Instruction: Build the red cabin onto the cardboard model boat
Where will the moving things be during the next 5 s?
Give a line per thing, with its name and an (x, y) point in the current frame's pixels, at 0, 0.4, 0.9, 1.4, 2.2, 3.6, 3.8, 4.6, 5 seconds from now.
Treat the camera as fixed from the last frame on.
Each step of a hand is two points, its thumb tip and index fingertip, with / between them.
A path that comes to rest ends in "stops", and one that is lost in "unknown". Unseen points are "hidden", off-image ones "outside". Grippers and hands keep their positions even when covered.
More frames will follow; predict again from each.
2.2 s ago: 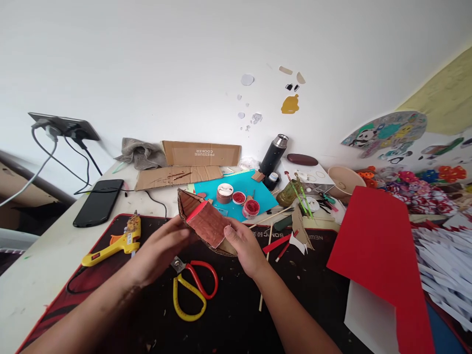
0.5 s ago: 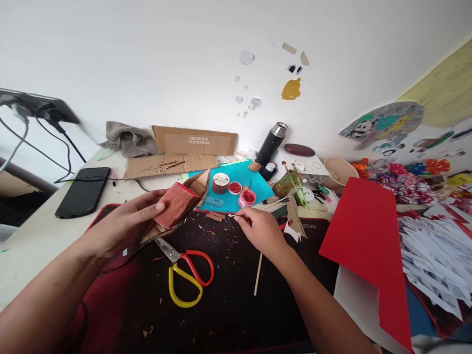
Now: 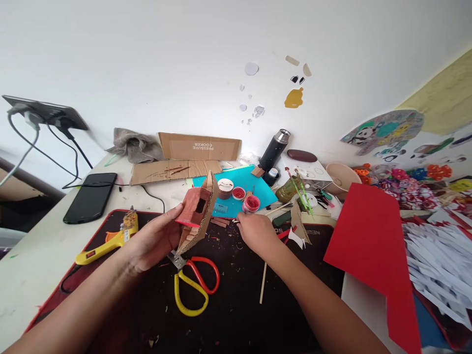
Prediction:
short wooden stick: (236, 221) (234, 221) (222, 214) (213, 212) (211, 212) (213, 213) (212, 213) (215, 207) (226, 200)
left hand: (186, 203)/(202, 208) (184, 201)/(201, 205) (192, 208)/(197, 201) (197, 217)/(199, 205) (197, 219)/(199, 206) (200, 220)/(201, 206) (199, 220)/(200, 205) (196, 215)/(200, 204) (194, 216)/(199, 206)
right hand: (241, 223)/(241, 224) (240, 221)/(239, 222) (219, 215)/(223, 220) (212, 213)/(216, 218) (210, 213)/(214, 218) (211, 214)/(215, 219) (211, 213)/(215, 219) (215, 206)/(217, 211) (226, 199)/(227, 204)

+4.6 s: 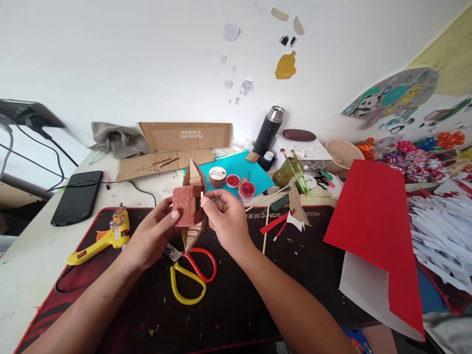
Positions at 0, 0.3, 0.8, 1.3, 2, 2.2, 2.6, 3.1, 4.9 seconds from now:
cardboard model boat with red cabin: (190, 206) (187, 208) (172, 207) (159, 207) (172, 199) (172, 200) (168, 193) stops
short wooden stick: (202, 198) (215, 188) (223, 199) (220, 206) (221, 208) (221, 209) (216, 212) (214, 213) (215, 183)
yellow hot glue gun: (111, 236) (111, 236) (111, 236) (111, 236) (111, 236) (111, 236) (111, 236) (111, 236) (163, 204)
right hand: (200, 196)/(205, 202) (213, 187)/(216, 193) (221, 197)/(225, 203) (219, 204)/(222, 211) (219, 206)/(222, 212) (219, 207)/(222, 213) (214, 210)/(218, 215) (212, 211)/(216, 217) (216, 178)/(220, 190)

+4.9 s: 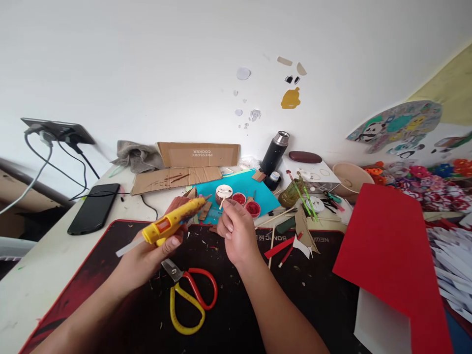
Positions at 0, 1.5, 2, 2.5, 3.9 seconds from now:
short wooden stick: (222, 203) (210, 211) (211, 210) (229, 200) (229, 205)
yellow hot glue gun: (171, 220) (162, 228) (163, 227) hidden (195, 253)
left hand: (180, 234)/(187, 235) (164, 241)/(169, 244) (165, 241)/(167, 245) unknown
right hand: (223, 198)/(226, 209) (211, 214)/(212, 216) (211, 213)/(212, 216) (229, 200)/(230, 205) (230, 202)/(238, 224)

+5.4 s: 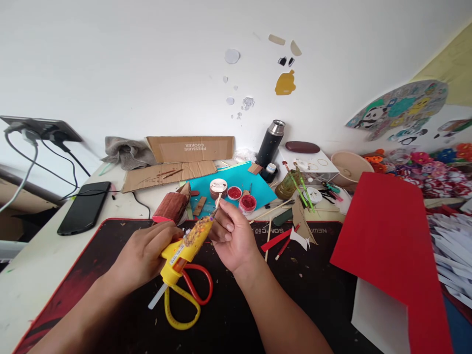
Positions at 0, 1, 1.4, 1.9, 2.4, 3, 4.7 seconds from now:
yellow hot glue gun: (184, 251) (182, 251) (183, 252) (184, 253) (183, 252) (183, 251) (110, 243)
left hand: (179, 239)/(181, 241) (175, 238)/(177, 241) (176, 239)/(178, 243) (178, 239)/(182, 244) (176, 239)/(178, 242) (176, 238)/(178, 242) (134, 210)/(133, 201)

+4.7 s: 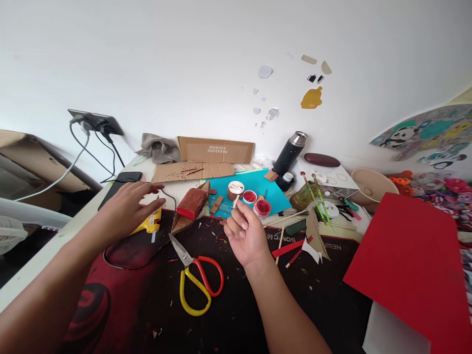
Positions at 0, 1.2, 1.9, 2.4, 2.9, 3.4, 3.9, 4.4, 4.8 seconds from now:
cardboard model boat with red cabin: (191, 206) (191, 206) (188, 192) (204, 201) stops
short wooden stick: (236, 201) (260, 221) (230, 221) (226, 211) (217, 208) stops
right hand: (234, 200)/(243, 216) (259, 220)/(269, 239) (230, 219)/(235, 232) (225, 209)/(226, 215) (216, 207)/(219, 211) (215, 207)/(217, 214) stops

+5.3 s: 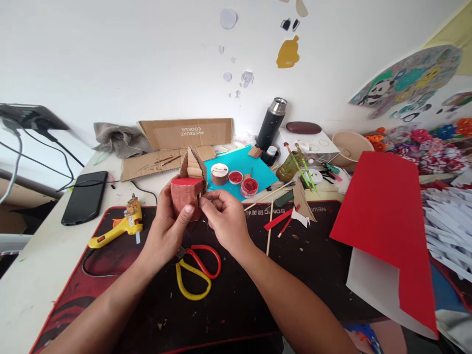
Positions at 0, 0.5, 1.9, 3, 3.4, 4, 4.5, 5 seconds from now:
cardboard model boat with red cabin: (188, 192) (189, 192) (190, 197) (192, 205) (193, 205) (191, 199) (189, 193) (191, 195)
left hand: (192, 202)/(184, 179) (192, 201)/(185, 179) (179, 192)/(191, 183) (185, 189)/(197, 182) (186, 190)/(198, 182) unknown

